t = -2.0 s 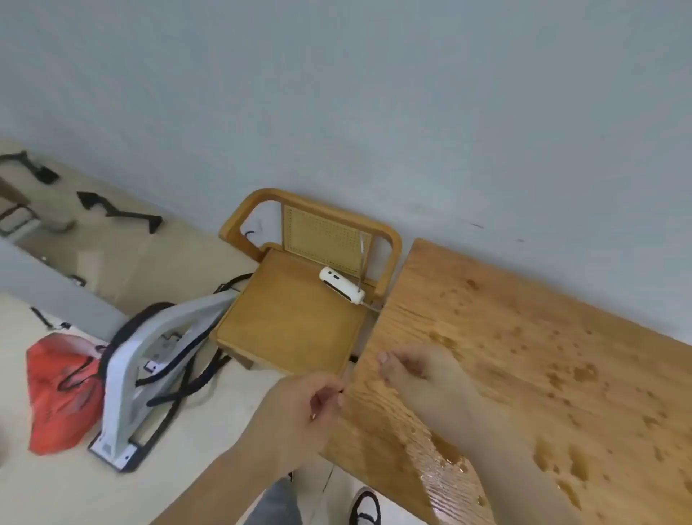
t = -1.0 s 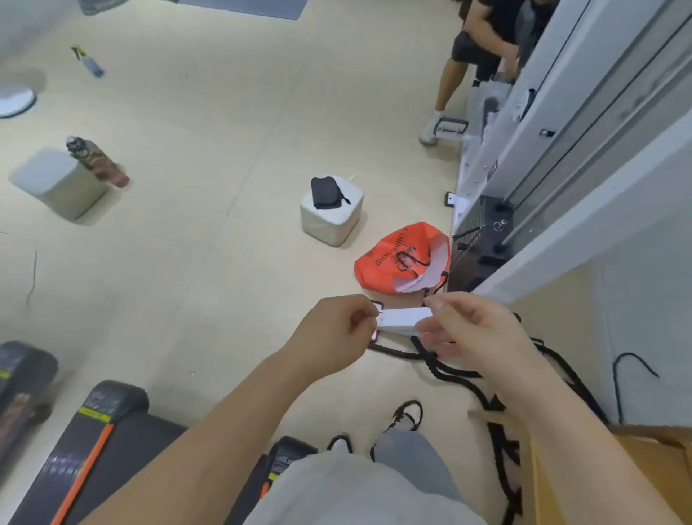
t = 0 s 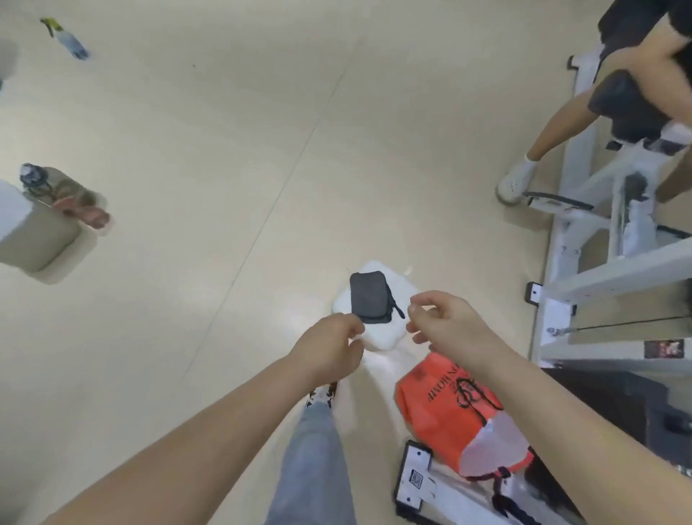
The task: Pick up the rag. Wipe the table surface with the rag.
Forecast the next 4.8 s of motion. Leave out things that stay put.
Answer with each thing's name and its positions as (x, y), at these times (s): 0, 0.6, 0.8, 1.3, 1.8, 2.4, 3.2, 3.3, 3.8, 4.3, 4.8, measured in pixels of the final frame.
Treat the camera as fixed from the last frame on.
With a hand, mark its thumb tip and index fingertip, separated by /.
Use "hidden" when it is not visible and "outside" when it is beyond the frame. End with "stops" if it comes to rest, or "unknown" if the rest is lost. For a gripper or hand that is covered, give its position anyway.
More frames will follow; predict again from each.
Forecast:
dark gray rag with green lining: (371, 296) (371, 292) (372, 295) (388, 291) (570, 497) outside hidden hidden hidden hidden hidden
left hand: (357, 340)/(361, 329) (377, 306)/(372, 301) (377, 309)/(369, 307) (396, 288)/(396, 288) outside/(641, 524) unknown
right hand: (410, 305)/(405, 304) (394, 272)/(394, 283) (401, 273)/(397, 282) (420, 277)/(415, 283) (634, 445)/(585, 464) unknown

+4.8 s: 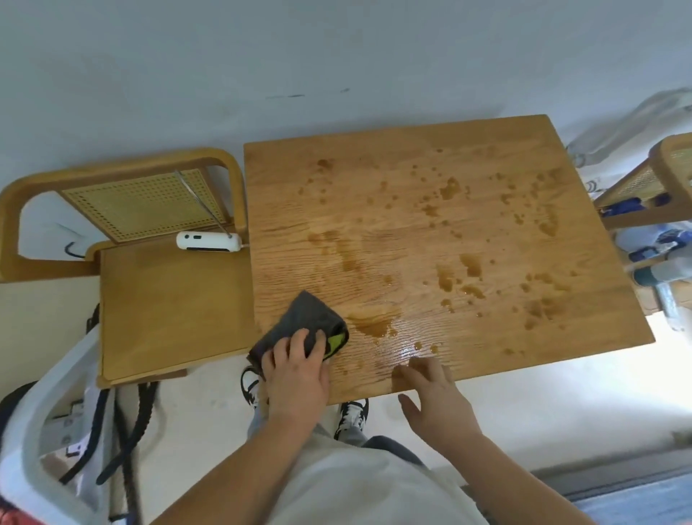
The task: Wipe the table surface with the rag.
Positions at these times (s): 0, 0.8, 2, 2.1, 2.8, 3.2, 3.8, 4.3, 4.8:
dark gray rag with green lining: (302, 329) (317, 330) (413, 320) (424, 339) (329, 323) (301, 316) (333, 325) (323, 293) (360, 268)
left hand: (327, 368)/(321, 342) (338, 359)/(327, 324) (414, 351)/(430, 321) (424, 365)/(447, 342) (340, 354)/(340, 318) (316, 346)/(311, 312) (325, 346)/(353, 319) (270, 276)/(273, 249) (258, 289)/(278, 242)
right hand: (402, 396)/(398, 367) (412, 372)/(447, 355) (448, 384)/(456, 357) (450, 382)/(457, 359) (449, 379)/(455, 349) (440, 371)/(454, 349) (369, 309)/(371, 296) (285, 325)/(318, 300) (320, 273)/(352, 267)

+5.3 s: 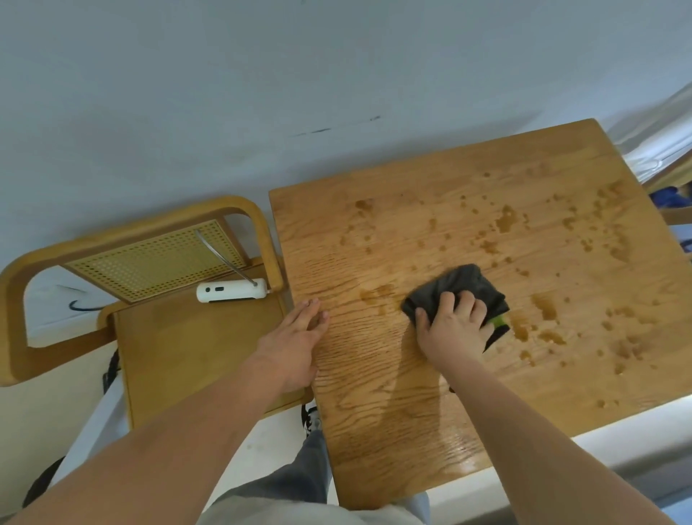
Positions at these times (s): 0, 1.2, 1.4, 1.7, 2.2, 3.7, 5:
dark gray rag with green lining: (457, 302) (401, 266) (372, 290) (373, 288) (334, 324) (370, 203) (400, 172)
left hand: (319, 365)/(328, 306) (316, 323)/(300, 259) (317, 322)/(301, 260) (305, 328)/(302, 261) (268, 309)/(301, 267) (302, 282)/(292, 217) (302, 282)/(292, 218)
right hand: (421, 310)/(443, 300) (377, 279)/(395, 259) (345, 309)/(361, 292) (356, 310)/(365, 287) (321, 359)/(323, 335) (358, 216)/(364, 199) (380, 174)/(394, 170)

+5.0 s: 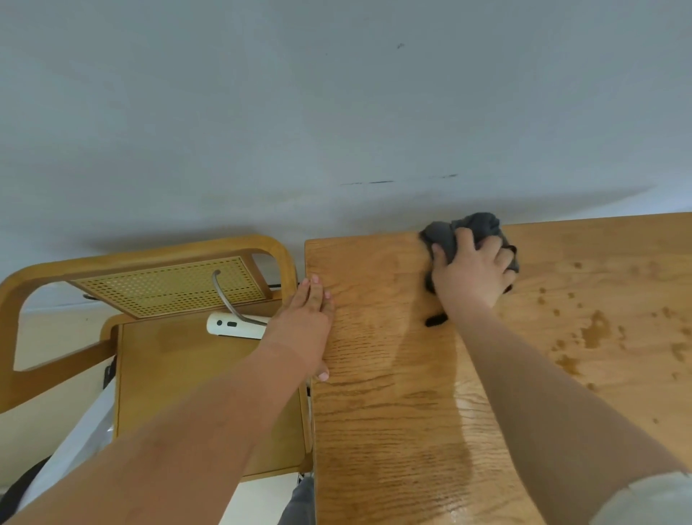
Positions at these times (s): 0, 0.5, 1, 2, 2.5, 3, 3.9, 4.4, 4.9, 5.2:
dark gray rag with green lining: (468, 248) (444, 326) (490, 389) (490, 292) (509, 280) (556, 290) (591, 266) (606, 323) (566, 376) (487, 459)
left hand: (326, 369)/(327, 283) (323, 378)/(325, 284) (421, 422)/(420, 315) (420, 418)/(421, 313) (421, 416)/(420, 311) (488, 394)/(451, 295) (483, 387)/(448, 293) (485, 391)/(446, 295) (493, 497)/(478, 432) outside/(467, 493)
right hand: (443, 246)/(461, 242) (423, 343)/(436, 319) (474, 420)/(480, 393) (466, 310)/(475, 294) (484, 287)/(495, 278) (542, 312)/(541, 283) (567, 272)/(581, 261) (582, 324)/(597, 315) (541, 391)/(550, 364) (466, 499)/(470, 468)

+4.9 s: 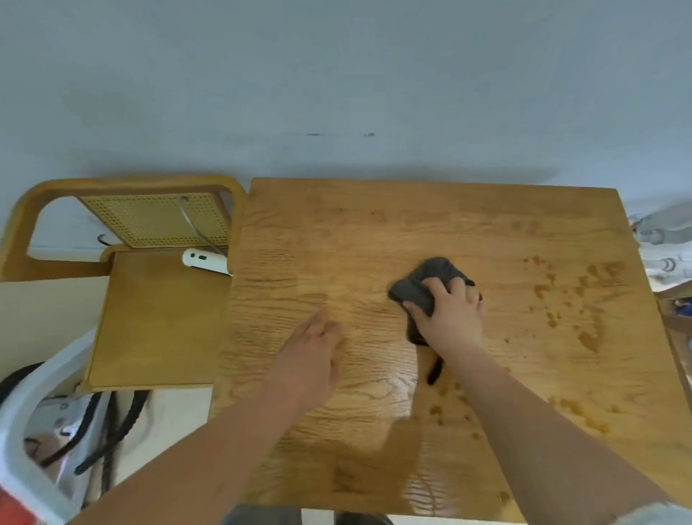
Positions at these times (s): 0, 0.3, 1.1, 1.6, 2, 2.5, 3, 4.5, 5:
dark gray rag with green lining: (432, 292) (354, 344) (374, 412) (439, 456) (458, 466) (532, 492) (504, 476) (507, 376) (523, 387)
left hand: (339, 355)/(341, 312) (323, 398)/(320, 349) (394, 439)/(371, 388) (467, 484)/(422, 437) (463, 490)/(443, 439) (527, 514)/(524, 461) (506, 505)/(497, 443) (521, 400)/(499, 353) (545, 414)/(518, 364)
right hand: (409, 301)/(425, 285) (329, 369)/(339, 349) (521, 499)/(540, 477) (573, 521)/(629, 503) (577, 513)/(623, 500) (582, 519)/(610, 502) (575, 521)/(599, 509) (583, 514)/(642, 477) (655, 517)/(671, 470)

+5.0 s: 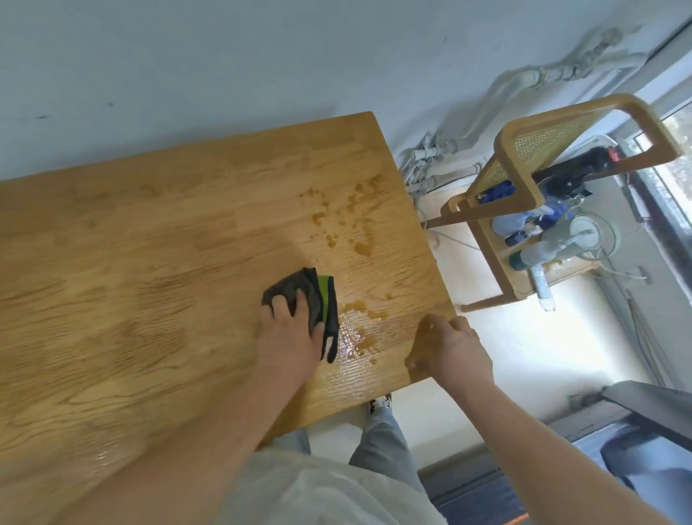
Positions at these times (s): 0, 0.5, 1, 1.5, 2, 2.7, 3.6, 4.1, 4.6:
dark gray rag with green lining: (302, 304) (319, 309) (345, 303) (405, 321) (373, 318) (336, 259) (338, 212) (342, 194) (352, 207)
left hand: (320, 319)/(296, 286) (342, 318)/(306, 294) (368, 312)/(332, 290) (421, 333)/(398, 305) (393, 333)/(365, 304) (334, 273)/(329, 244) (335, 225)/(329, 199) (348, 204)/(334, 178) (362, 219)/(349, 195)
right hand: (412, 364)/(423, 325) (434, 356)/(458, 295) (433, 358)/(454, 294) (468, 326)/(454, 325) (434, 284)/(437, 279) (398, 240)/(412, 202) (402, 241)/(410, 204) (401, 240)/(412, 198) (401, 238)/(414, 198)

